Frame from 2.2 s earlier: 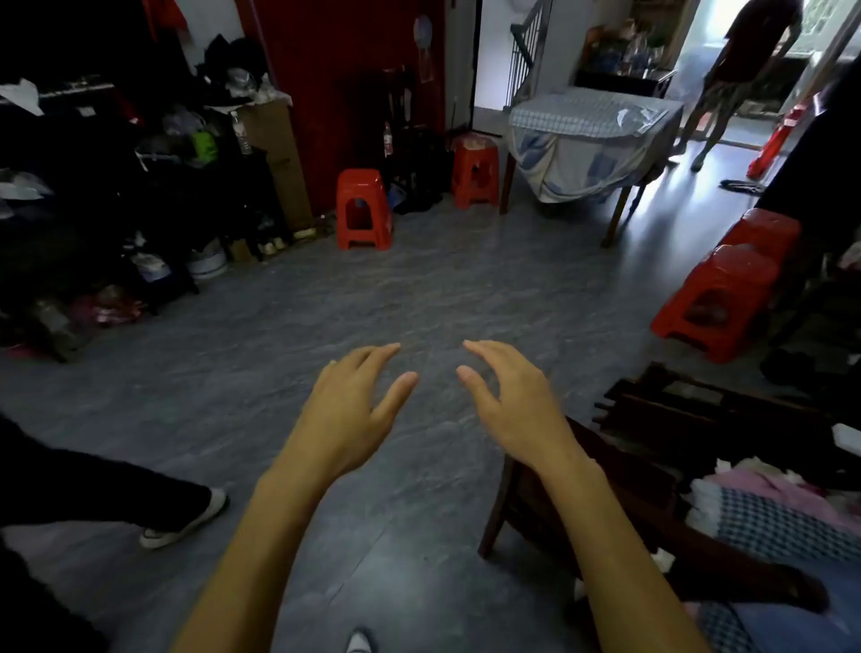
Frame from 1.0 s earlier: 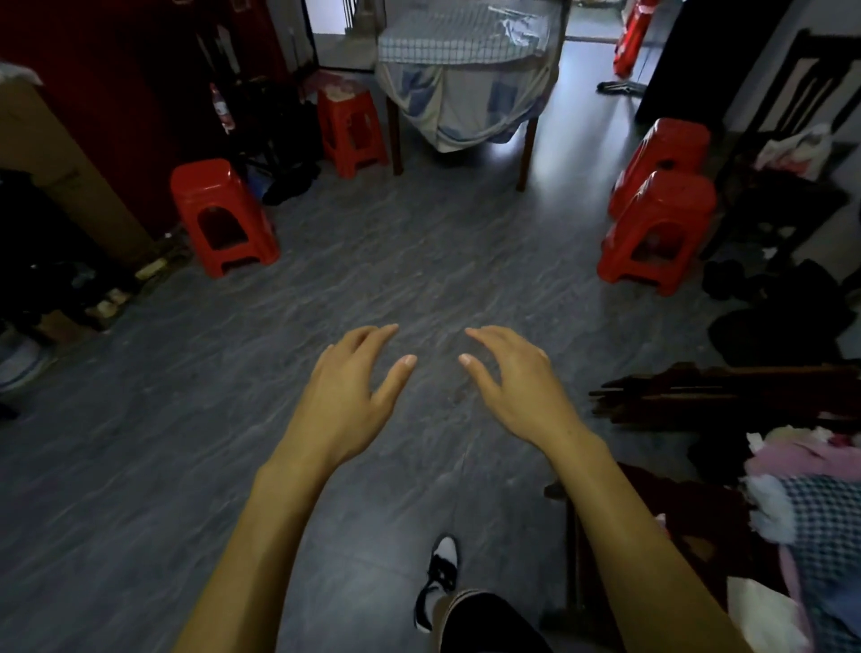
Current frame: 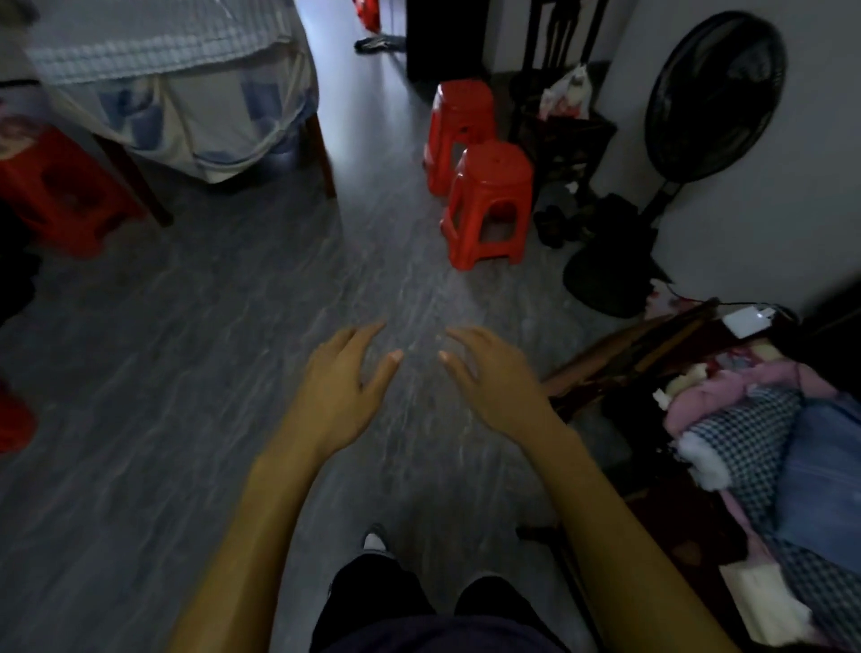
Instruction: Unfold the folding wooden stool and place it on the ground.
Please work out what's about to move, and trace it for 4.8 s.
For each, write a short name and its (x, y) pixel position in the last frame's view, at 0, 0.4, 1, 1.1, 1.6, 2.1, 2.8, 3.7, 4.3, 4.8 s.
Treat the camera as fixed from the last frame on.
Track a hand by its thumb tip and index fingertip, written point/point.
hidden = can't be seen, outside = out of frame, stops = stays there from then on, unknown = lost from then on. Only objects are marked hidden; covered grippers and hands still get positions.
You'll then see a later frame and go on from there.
folding wooden stool: (630, 355) (630, 355) (630, 355) (630, 355) (630, 355) (630, 355) (630, 355) (629, 360) (620, 359) (603, 339)
left hand: (397, 353)/(383, 321) (423, 229)/(421, 212) (568, 140)/(565, 133) (590, 137)/(588, 127) (639, 106)/(646, 112) (703, 127)/(725, 131) (746, 242)/(760, 256) (679, 321)/(687, 334) (669, 324)/(678, 337) (637, 294)/(642, 309)
right hand: (442, 354)/(449, 331) (462, 266)/(472, 252) (597, 160)/(606, 159) (615, 153)/(623, 154) (658, 143)/(668, 148) (712, 146)/(719, 167) (722, 267)/(725, 284) (660, 344)/(665, 357) (647, 348)/(653, 356) (619, 321)/(617, 326)

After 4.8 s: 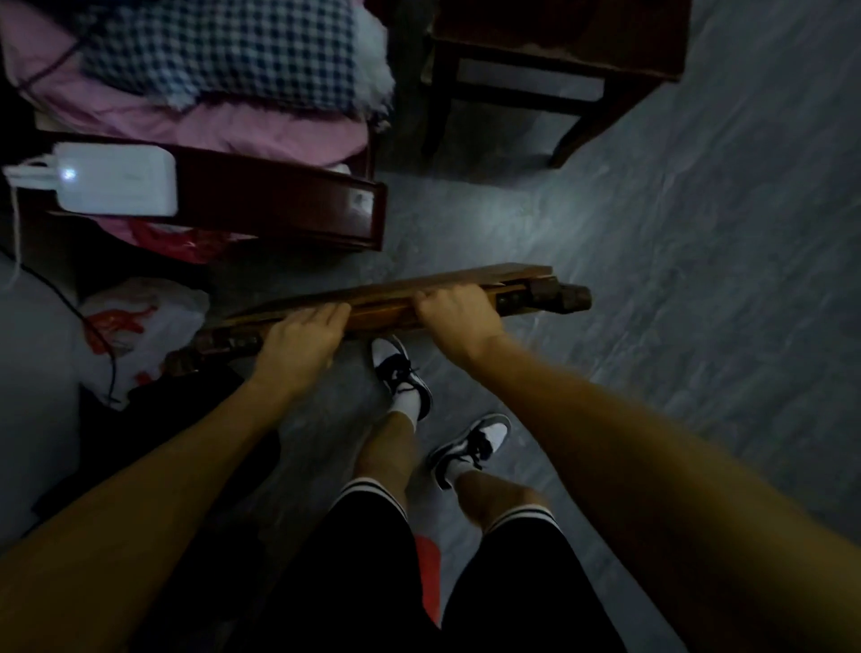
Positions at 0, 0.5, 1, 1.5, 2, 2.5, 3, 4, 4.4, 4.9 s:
folding wooden stool: (383, 312) (496, 380) (701, 473) outside outside outside outside outside outside outside
left hand: (323, 354)/(333, 318) (456, 418)/(480, 376) (736, 509)/(746, 485) outside outside outside outside outside outside outside
right hand: (429, 306)/(424, 302) (569, 406)/(559, 396) (813, 551)/(795, 528) outside outside outside outside outside outside outside

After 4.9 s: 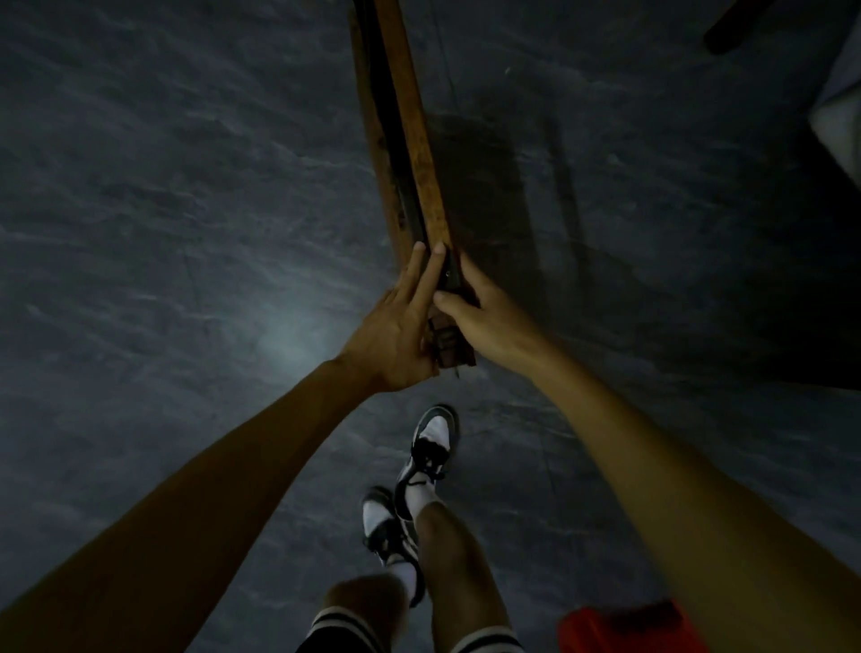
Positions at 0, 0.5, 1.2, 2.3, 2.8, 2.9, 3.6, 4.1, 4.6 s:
folding wooden stool: (408, 168) (408, 261) (425, 274) (426, 263) (412, 230) (413, 221) (379, 179) (276, 171) (288, 319)
left hand: (451, 350)/(437, 245) (452, 399)/(419, 300) (444, 374)/(419, 332) (323, 403)/(313, 363) (277, 423)/(261, 367) (271, 417)/(258, 361) (203, 410)/(213, 340) (330, 396)/(326, 361) (307, 448)/(322, 399)
right hand: (433, 286)/(441, 233) (426, 395)/(452, 318) (442, 367)/(466, 315) (568, 350)/(572, 291) (623, 333)/(633, 272) (620, 330)/(637, 267) (647, 310)/(618, 252) (425, 357)/(389, 302) (398, 417)/(370, 374)

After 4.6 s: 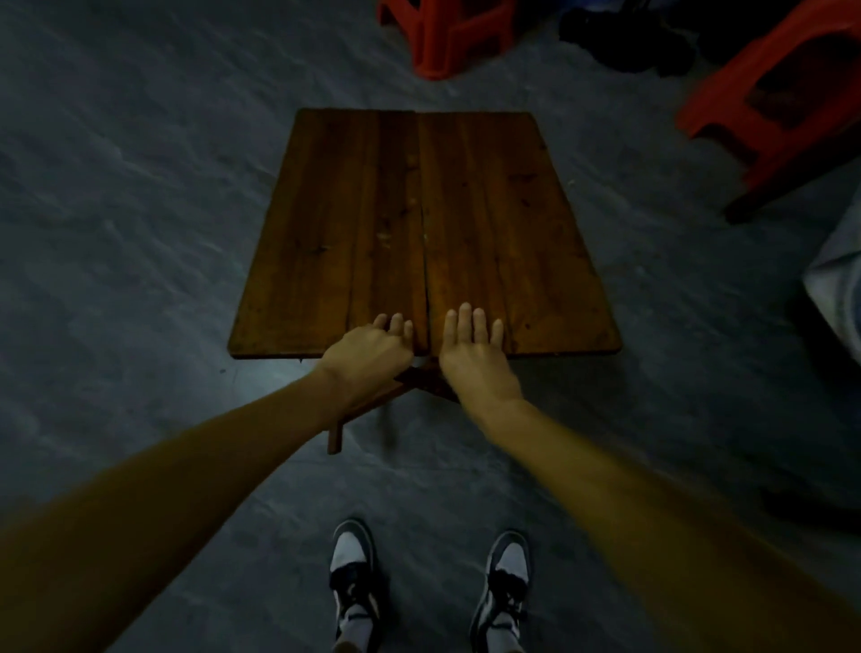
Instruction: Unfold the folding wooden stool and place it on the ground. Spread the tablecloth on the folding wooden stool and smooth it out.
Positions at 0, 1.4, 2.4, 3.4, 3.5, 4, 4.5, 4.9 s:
folding wooden stool: (422, 229) (416, 304) (423, 228) (445, 211) stops
left hand: (390, 341)/(413, 309) (397, 459)/(391, 395) (406, 350)/(404, 295) (445, 327)/(420, 280) (471, 322)/(441, 268) unknown
right hand: (467, 347)/(457, 304) (425, 467)/(427, 393) (440, 363)/(432, 291) (467, 330)/(481, 290) (492, 316)/(503, 273) outside unknown

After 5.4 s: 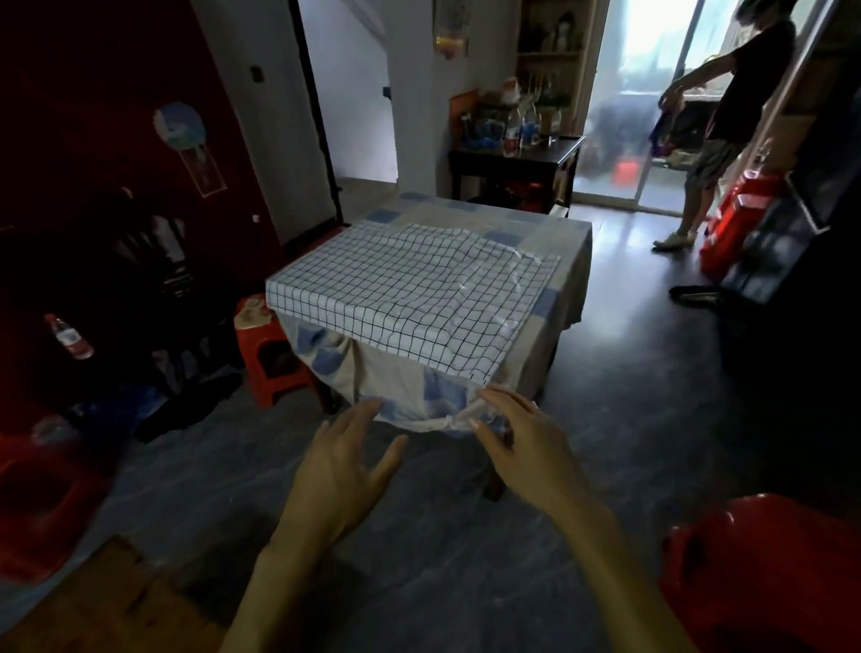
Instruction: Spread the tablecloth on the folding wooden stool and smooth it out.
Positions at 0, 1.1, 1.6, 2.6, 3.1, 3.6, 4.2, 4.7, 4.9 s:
white grid-patterned tablecloth: (417, 289) (417, 289) (417, 289) (417, 289) (419, 282) (414, 270) (395, 248) (386, 239) (371, 231)
left hand: (404, 439)/(384, 398) (341, 255)/(339, 251) (385, 221)/(383, 217) (425, 223)/(427, 220) (432, 230)/(434, 228) (426, 216)/(419, 220) (396, 192)/(383, 203) (355, 180)/(339, 197) (324, 175)/(308, 187)
right hand: (472, 422)/(473, 391) (390, 256)/(397, 248) (418, 227)/(426, 225) (447, 224)/(455, 223) (453, 228)/(457, 232) (448, 213)/(451, 219) (424, 189)/(432, 199) (404, 173)/(411, 189) (374, 165)/(382, 178)

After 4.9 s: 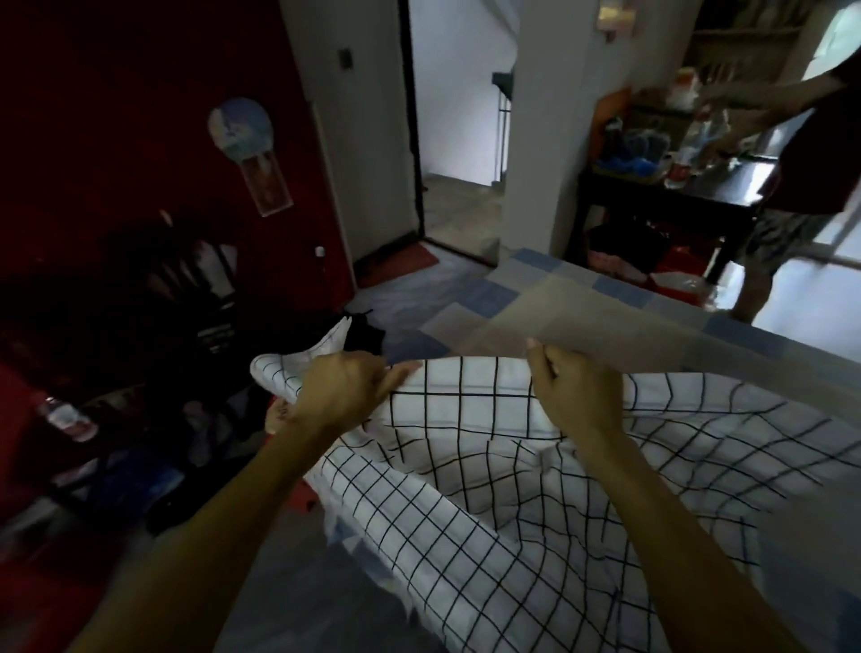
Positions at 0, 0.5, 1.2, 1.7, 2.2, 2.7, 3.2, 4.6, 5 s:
white grid-patterned tablecloth: (504, 498) (330, 533) outside outside outside outside outside outside outside
left hand: (413, 367)/(372, 392) outside outside unknown
right hand: (535, 341)/(553, 381) (163, 418)/(204, 457) outside unknown

